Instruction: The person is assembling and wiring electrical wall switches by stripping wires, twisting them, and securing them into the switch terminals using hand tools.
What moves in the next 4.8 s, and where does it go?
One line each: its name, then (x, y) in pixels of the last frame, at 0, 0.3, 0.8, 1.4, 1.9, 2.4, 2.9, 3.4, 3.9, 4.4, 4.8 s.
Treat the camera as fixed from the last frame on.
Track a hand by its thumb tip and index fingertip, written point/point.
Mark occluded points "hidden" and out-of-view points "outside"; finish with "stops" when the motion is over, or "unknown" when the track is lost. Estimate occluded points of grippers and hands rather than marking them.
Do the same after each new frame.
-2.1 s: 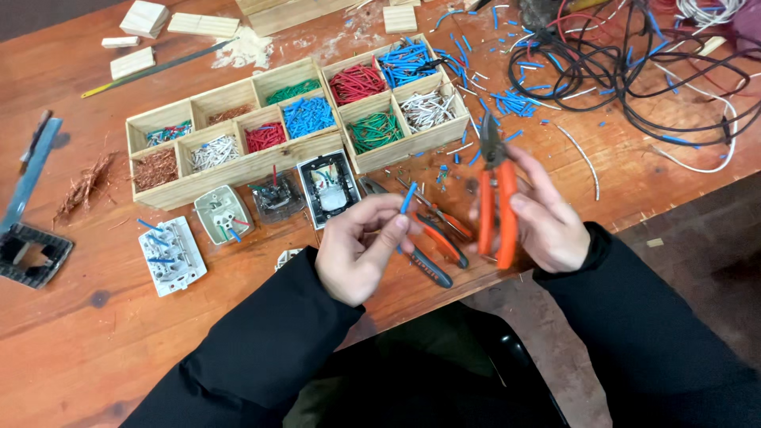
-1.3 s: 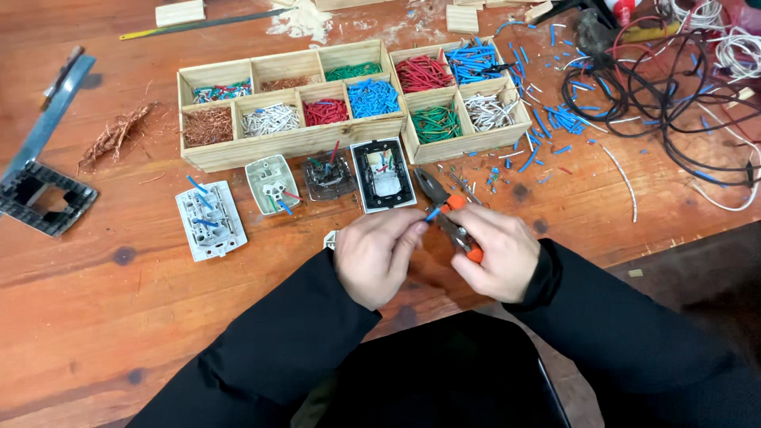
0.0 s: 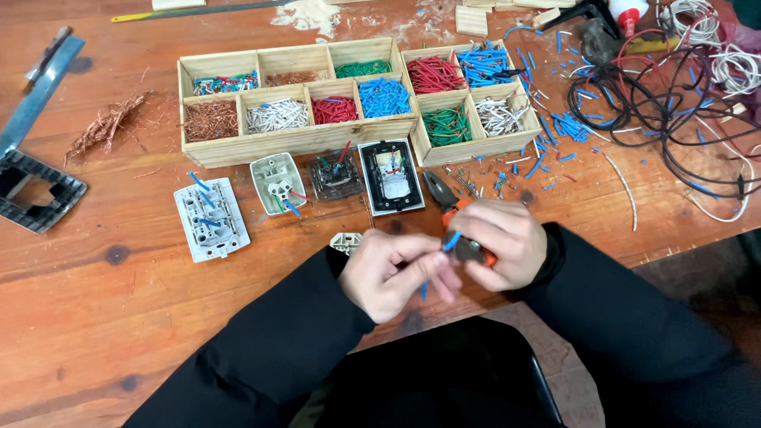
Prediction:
short blue wire: (442, 252) (441, 228) (438, 291) (437, 323) (441, 235) (451, 267) (439, 253) (446, 247) (441, 253) (436, 238) (430, 236)
orange-handled pruning shears: (473, 251) (470, 241) (476, 259) (482, 284) (469, 243) (477, 258) (474, 253) (476, 252) (481, 243) (551, 213) (482, 234)
left hand: (442, 254)/(454, 265) (442, 239)/(441, 225) (457, 279)/(461, 287) (470, 301)/(470, 315) (437, 245)/(436, 233) (459, 278)/(460, 289) (439, 255)/(455, 251) (444, 257)/(452, 261) (442, 258)/(455, 260) (440, 243)/(453, 250) (435, 242)/(447, 241)
right hand: (459, 240)/(451, 228) (448, 244)/(452, 223) (458, 269)/(452, 241) (465, 294)/(450, 265) (453, 244)/(453, 220) (465, 270)/(458, 248) (457, 253)/(455, 235) (467, 254)/(454, 243) (466, 255)/(456, 254) (527, 213)/(519, 201) (466, 239)/(452, 227)

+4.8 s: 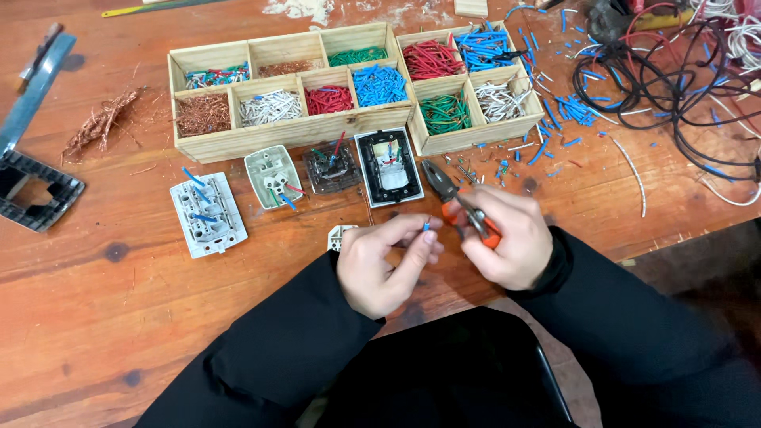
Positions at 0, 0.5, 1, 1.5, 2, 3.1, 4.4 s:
short blue wire: (426, 227) (426, 229) (426, 229) (426, 230) (432, 230) (417, 234) (397, 221)
orange-handled pruning shears: (480, 224) (473, 236) (474, 235) (474, 235) (538, 191) (531, 188) (541, 184)
left hand: (431, 233)/(443, 231) (430, 234)/(439, 233) (431, 234)/(441, 234) (431, 232)/(442, 234) (430, 234)/(443, 242) (432, 227)/(440, 225) (411, 219)/(415, 210)
right hand: (464, 229)/(450, 217) (469, 243)/(461, 227) (470, 246)/(464, 227) (470, 244)/(466, 230) (507, 198)/(501, 187) (529, 198)/(514, 173) (452, 235)/(470, 193)

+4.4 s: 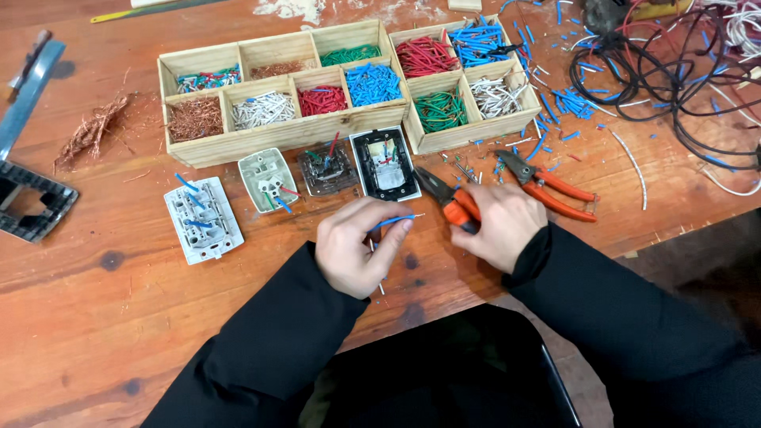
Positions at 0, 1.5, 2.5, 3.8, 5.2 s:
short blue wire: (395, 220) (399, 225) (404, 230) (421, 234) (417, 242)
pliers with orange and grey handles: (459, 208) (494, 217) (495, 221) (489, 225) (491, 230)
left hand: (409, 218)/(413, 209) (412, 222)/(415, 218) (417, 227)/(421, 226) (407, 230)/(412, 233) (417, 240)/(420, 242)
right hand: (451, 232)/(468, 189) (480, 239)/(480, 197) (516, 218)/(484, 200) (513, 216)/(479, 206) (513, 223)/(478, 213)

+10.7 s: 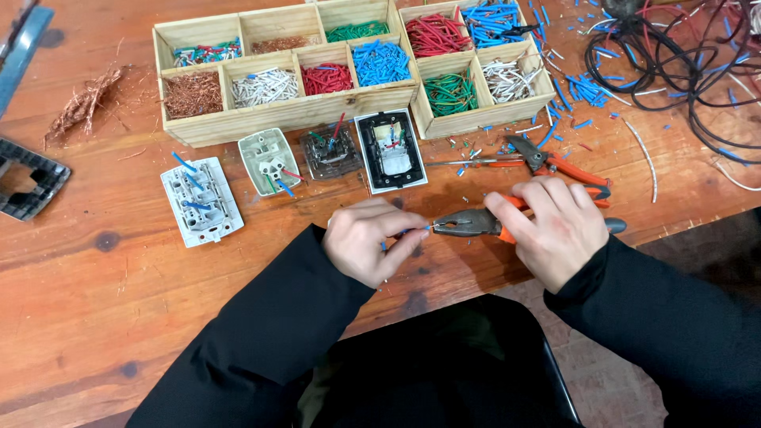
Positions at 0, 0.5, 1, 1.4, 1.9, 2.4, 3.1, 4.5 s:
left hand: (423, 224)/(426, 227) (416, 224)/(420, 223) (418, 228)/(425, 227) (418, 223)/(423, 223) (418, 227)/(421, 224) (415, 225)/(419, 226) (416, 228)/(417, 227) (412, 228)/(410, 231)

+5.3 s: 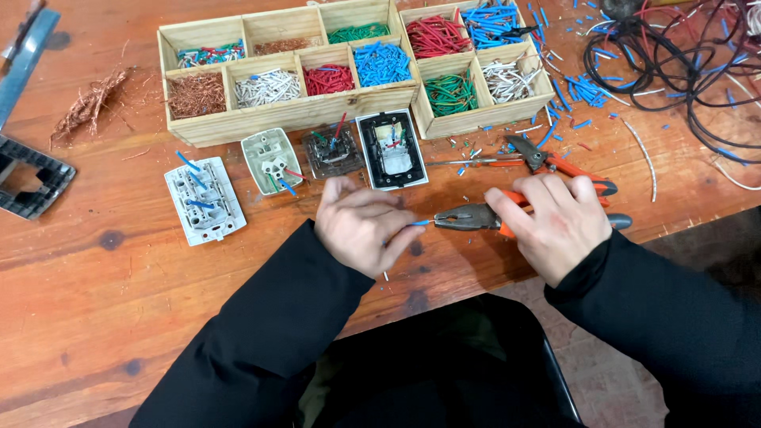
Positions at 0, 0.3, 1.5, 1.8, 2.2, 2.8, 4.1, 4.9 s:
left hand: (419, 223)/(416, 220) (416, 227)/(419, 223) (423, 225)/(426, 227) (420, 220)/(426, 238) (417, 226)/(420, 227) (416, 229)/(418, 229) (421, 228)/(420, 222) (415, 223)/(418, 237)

